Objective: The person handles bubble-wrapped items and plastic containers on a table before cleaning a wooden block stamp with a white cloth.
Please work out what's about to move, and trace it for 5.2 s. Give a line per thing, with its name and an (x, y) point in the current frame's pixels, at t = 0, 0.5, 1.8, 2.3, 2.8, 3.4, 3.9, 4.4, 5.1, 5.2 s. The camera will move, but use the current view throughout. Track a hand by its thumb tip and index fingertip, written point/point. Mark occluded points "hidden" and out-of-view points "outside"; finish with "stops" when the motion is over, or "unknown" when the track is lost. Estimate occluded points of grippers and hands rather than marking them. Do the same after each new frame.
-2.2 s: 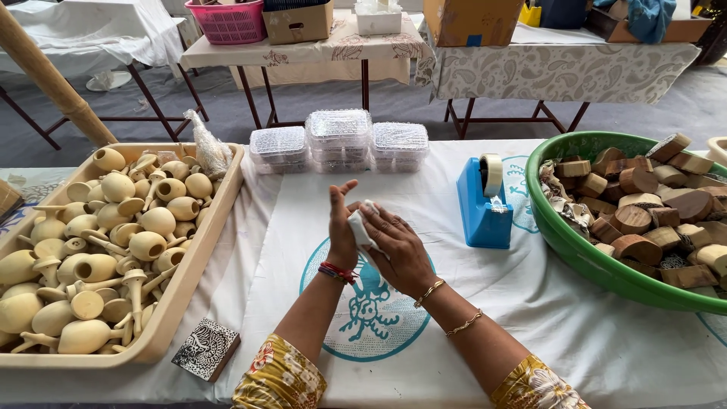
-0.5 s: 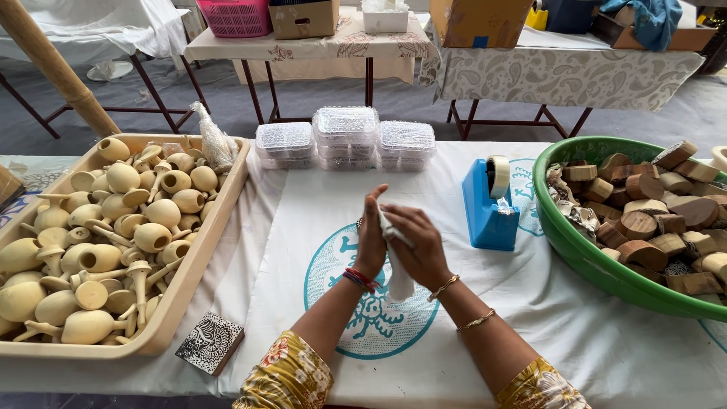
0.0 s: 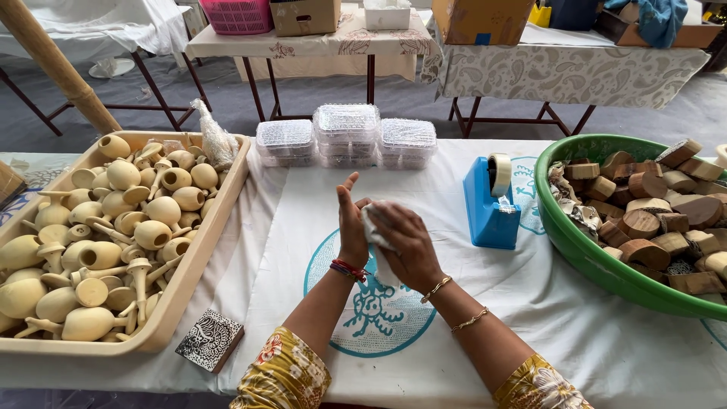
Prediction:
carved wooden block stamp: hidden (360, 222) (368, 225) (368, 225) (381, 229) (366, 224) (375, 231) (377, 233) (366, 226) (363, 227)
white cloth: (377, 236) (377, 247) (384, 226) (385, 219) (397, 212) (387, 221) (395, 217) (395, 215) (382, 223) (375, 229)
left hand: (340, 193)/(358, 174) (328, 192)/(350, 176) (348, 193)/(364, 183) (347, 191)/(362, 178) (360, 201)/(374, 182) (339, 198)/(362, 180) (351, 204)/(369, 186) (359, 207)/(372, 189) (343, 200)/(362, 187) (338, 198)/(357, 186)
right hand: (378, 238)/(373, 212) (380, 230)/(378, 209) (383, 222)/(378, 213) (379, 225)/(382, 208) (395, 216)/(398, 209) (385, 222)/(391, 221) (393, 215)/(401, 221) (394, 213)/(401, 220) (380, 226)/(382, 213) (373, 234)/(375, 218)

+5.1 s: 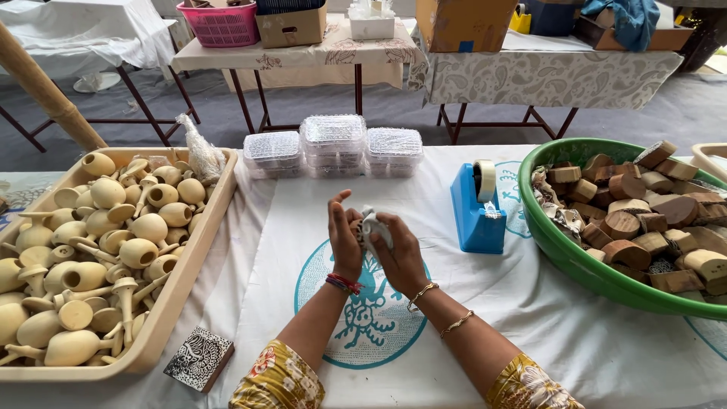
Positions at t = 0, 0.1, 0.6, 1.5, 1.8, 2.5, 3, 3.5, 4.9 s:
carved wooden block stamp: (360, 233) (357, 234) (381, 229) (381, 228) (378, 226) (385, 229) stops
white cloth: (375, 229) (368, 236) (402, 212) (398, 220) (387, 217) (392, 214) stops
left hand: (336, 208)/(354, 194) (331, 206)/(350, 193) (396, 233)/(377, 205) (395, 232)/(372, 186) (389, 230)/(370, 186) (394, 232)/(380, 187) (399, 233)/(385, 194) (394, 233)/(376, 188) (398, 234)/(382, 187)
right hand: (374, 233)/(375, 219) (366, 241)/(368, 224) (402, 209)/(403, 201) (398, 213)/(391, 210) (384, 221)/(384, 208) (399, 207)/(387, 212) (397, 211)/(391, 211) (386, 217)/(387, 215) (388, 220)/(395, 213)

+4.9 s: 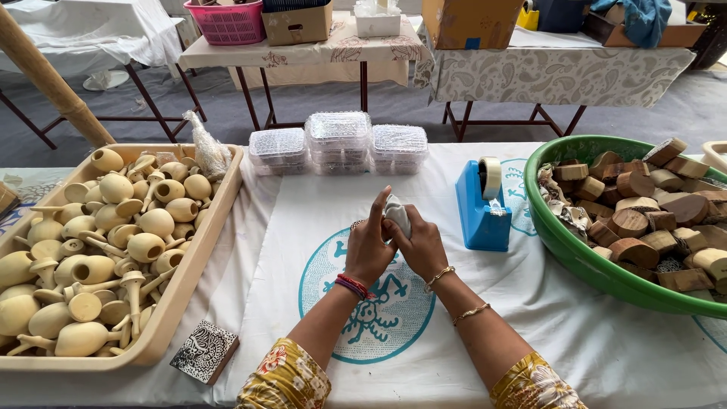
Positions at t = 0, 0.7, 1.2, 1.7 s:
white cloth: (396, 214) (405, 213) (408, 211) (415, 212)
left hand: (398, 234)/(383, 187) (402, 234)/(393, 191) (406, 233)/(394, 189) (412, 233)/(402, 192)
right hand: (388, 219)/(396, 213) (400, 211)/(394, 213) (404, 209)/(398, 211) (412, 208)/(404, 208)

